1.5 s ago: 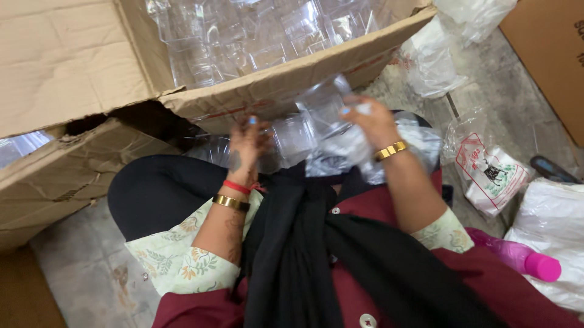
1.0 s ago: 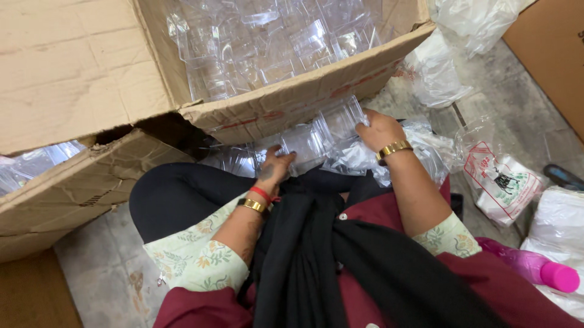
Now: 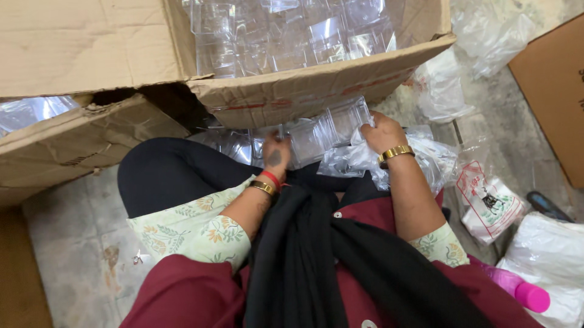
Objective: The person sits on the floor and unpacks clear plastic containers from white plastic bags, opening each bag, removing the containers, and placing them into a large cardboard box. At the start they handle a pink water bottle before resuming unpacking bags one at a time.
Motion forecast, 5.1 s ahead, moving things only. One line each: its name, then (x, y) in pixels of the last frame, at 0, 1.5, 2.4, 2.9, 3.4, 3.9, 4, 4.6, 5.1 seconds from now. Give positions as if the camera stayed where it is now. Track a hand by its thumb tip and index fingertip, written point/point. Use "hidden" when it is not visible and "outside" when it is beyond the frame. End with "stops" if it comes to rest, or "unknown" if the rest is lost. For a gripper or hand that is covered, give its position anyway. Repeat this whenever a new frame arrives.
bunch of thin white plastic bags: (374, 159) (368, 160) (382, 155) (345, 205) (337, 206) (439, 52) (430, 61) (414, 62) (417, 58)
stack of clear plastic containers: (324, 132) (338, 129) (352, 120) (338, 123) stops
clear square plastic container: (269, 146) (312, 135) (373, 103) stops
clear square plastic container: hidden hidden hidden hidden (300, 154) outside (518, 9) (458, 9) (469, 4)
left hand: (290, 135)/(278, 130) (267, 138)/(270, 123) (335, 121)/(322, 114) (275, 137)/(274, 136) (291, 141)/(290, 139) outside (302, 16)/outside (317, 40)/(310, 20) outside
right hand: (365, 126)/(366, 111) (364, 131)/(363, 116) (404, 127)/(406, 101) (322, 180)/(307, 165) (324, 188)/(297, 145) (497, 15)/outside (470, 25)/(546, 2) (418, 38)/(472, 10) (428, 40)/(487, 6)

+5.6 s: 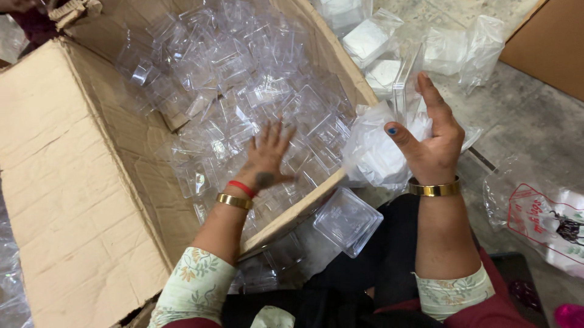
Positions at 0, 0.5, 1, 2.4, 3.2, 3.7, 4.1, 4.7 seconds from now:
bunch of thin white plastic bags: (379, 150) (372, 151) (354, 202) (362, 200) (411, 238) (443, 205) (449, 189) (439, 174)
clear square plastic container: (406, 87) (386, 109) (312, 158) (303, 152) (355, 219) (320, 275) (350, 224) (347, 223)
left hand: (288, 169)/(289, 128) (301, 164)/(286, 131) (322, 200)/(290, 148) (313, 194)/(284, 136) (351, 260)/(286, 193) (295, 234)/(281, 207) (308, 212)/(301, 207) (302, 239)/(300, 234)
right hand: (386, 128)/(425, 77) (374, 143)/(401, 90) (336, 197)/(334, 144) (356, 176)/(352, 139) (396, 220)/(378, 154) (448, 174)/(434, 138) (432, 156)/(419, 140) (430, 150)/(419, 130)

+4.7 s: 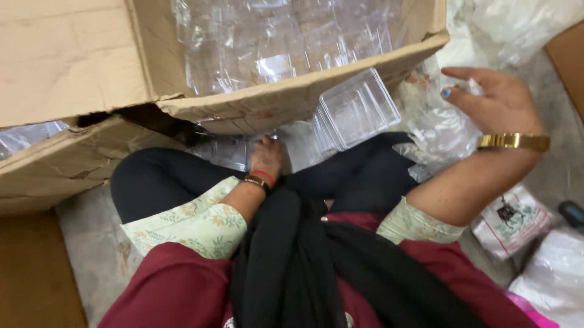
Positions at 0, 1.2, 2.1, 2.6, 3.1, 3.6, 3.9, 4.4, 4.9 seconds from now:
bunch of thin white plastic bags: (440, 123) (426, 141) (445, 133) (403, 212) (384, 227) (378, 197) (421, 171) (463, 133) (456, 114)
clear square plastic container: hidden (463, 60) (488, 52) (340, 149) (340, 171) (355, 139) (356, 114) (369, 108) (369, 108)
left hand: (274, 150)/(274, 145) outside (269, 65)/outside (338, 243)/(274, 64) (369, 253)/(383, 108) (333, 148)/(349, 93) (344, 156)/(335, 94) (356, 160)/(342, 107) (278, 32)/(260, 9)
right hand: (446, 95)/(446, 72) (431, 121)/(491, 30) (459, 129)/(514, 36) (381, 212)/(374, 130) (362, 215)/(362, 139) (352, 184)/(397, 116) (406, 156)/(451, 79) (482, 82)/(522, 50) (484, 66)/(511, 43)

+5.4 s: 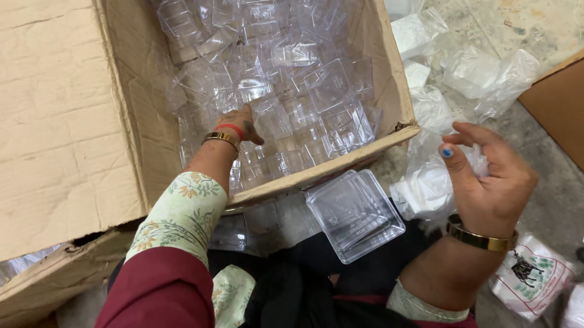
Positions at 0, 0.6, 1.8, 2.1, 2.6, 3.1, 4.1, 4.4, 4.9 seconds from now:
bunch of thin white plastic bags: (431, 185) (443, 191) outside (493, 320) (480, 294) (404, 280) (417, 288) (407, 319) outside
clear square plastic container: hidden hidden (513, 272) (522, 219) (511, 209) (446, 203) (472, 218) (424, 219) (320, 259)
left hand: (262, 144)/(245, 107) (231, 95)/(229, 85) (265, 218)/(258, 210) (283, 223)/(277, 217) (277, 211)/(259, 201) (288, 224)/(278, 206) (295, 219)/(298, 200) (296, 227)/(277, 194) (258, 322)/(265, 224)
right hand: (441, 144)/(457, 129) (461, 145)/(476, 134) outside (476, 306)/outside (470, 297)/outside (436, 285)/(509, 162) (456, 294)/(537, 188) (417, 307)/(461, 191) outside/(349, 230)

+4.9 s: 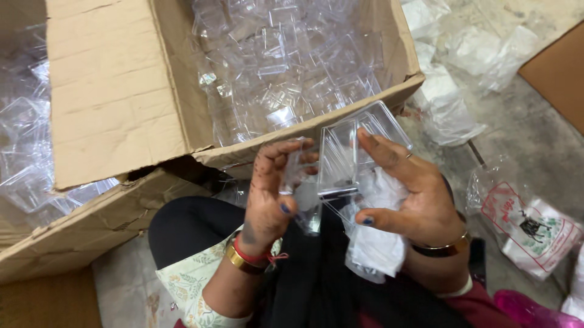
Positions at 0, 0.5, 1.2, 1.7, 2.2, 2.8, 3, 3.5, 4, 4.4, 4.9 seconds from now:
bunch of thin white plastic bags: (376, 232) (362, 243) (319, 222) (331, 225) (344, 245) (340, 248) (342, 249) (348, 233) (417, 204) (396, 208) (447, 189)
clear square plastic container: (339, 164) (324, 178) (304, 173) (307, 183) (305, 179) (307, 182) (308, 181) (319, 174) (335, 155) (367, 145) (333, 155)
left hand: (290, 202)/(293, 143) (306, 229)/(287, 134) (281, 191)/(277, 146) (315, 236)/(266, 150) (314, 234)/(277, 162) (308, 240)/(284, 161) (306, 240)/(286, 156) (304, 203)/(284, 137) (313, 175)/(298, 127) (351, 203)/(348, 158) (347, 188)/(312, 111)
right hand: (359, 223)/(364, 138) (356, 227)/(347, 138) (302, 236)/(331, 143) (301, 224)/(328, 153) (335, 222)/(329, 165) (332, 248)/(328, 152) (330, 242)/(329, 151) (330, 227)/(334, 143) (404, 186)/(400, 127) (375, 190)/(397, 124) (458, 152)/(451, 133)

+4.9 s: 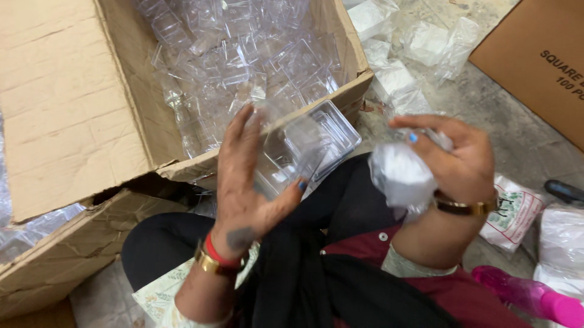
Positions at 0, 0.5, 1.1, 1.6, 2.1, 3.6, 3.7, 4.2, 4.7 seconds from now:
bunch of thin white plastic bags: (401, 175) (394, 169) (349, 196) (339, 227) (383, 187) (400, 188) (342, 241) (316, 214) (312, 218)
clear square plastic container: (285, 155) (327, 121) stops
single thin translucent plastic bag: hidden hidden hidden hidden (342, 223) (323, 218) (303, 221) (271, 197) (263, 198)
left hand: (304, 185)/(259, 114) (365, 193)/(341, 118) (305, 182)/(303, 175) (342, 280)/(330, 183) (352, 256)/(349, 255) (300, 238)/(309, 221) (293, 227)/(298, 211) (247, 202)/(248, 188) (270, 210)/(270, 187)
right hand: (407, 139)/(399, 122) (415, 130)/(413, 120) (390, 163)/(387, 157) (366, 215)/(384, 196) (469, 154)/(454, 145) (464, 233)/(524, 234) (451, 280)/(455, 273) (308, 247)/(287, 250) (266, 199)/(255, 185)

